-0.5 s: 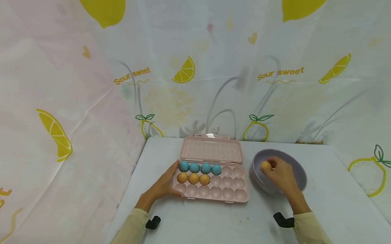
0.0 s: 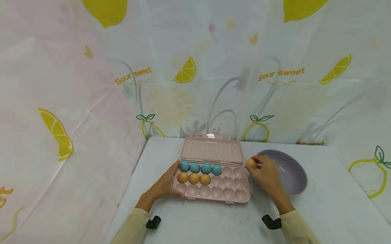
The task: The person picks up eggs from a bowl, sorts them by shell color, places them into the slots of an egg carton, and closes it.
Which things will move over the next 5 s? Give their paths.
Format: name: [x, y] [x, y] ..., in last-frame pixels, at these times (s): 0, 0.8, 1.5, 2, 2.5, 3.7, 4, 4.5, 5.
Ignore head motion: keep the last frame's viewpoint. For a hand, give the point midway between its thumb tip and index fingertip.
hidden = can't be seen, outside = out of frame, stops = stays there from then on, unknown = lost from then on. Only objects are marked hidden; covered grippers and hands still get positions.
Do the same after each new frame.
orange egg: [250, 164] [226, 172] [217, 177] [216, 180] stops
right hand: [246, 163] [220, 172] [212, 177] [212, 180] [213, 180] [237, 146] [237, 146] [237, 145] [241, 140]

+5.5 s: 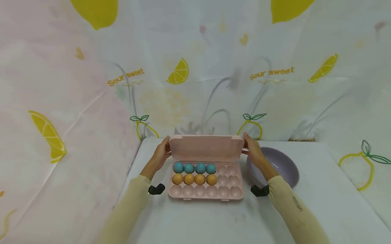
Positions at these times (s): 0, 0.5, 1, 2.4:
pink egg carton with hinged lid: [206, 168] [206, 178] stops
left hand: [169, 140] [178, 168] [186, 185] [191, 190]
right hand: [238, 138] [220, 173] [218, 190] [217, 191]

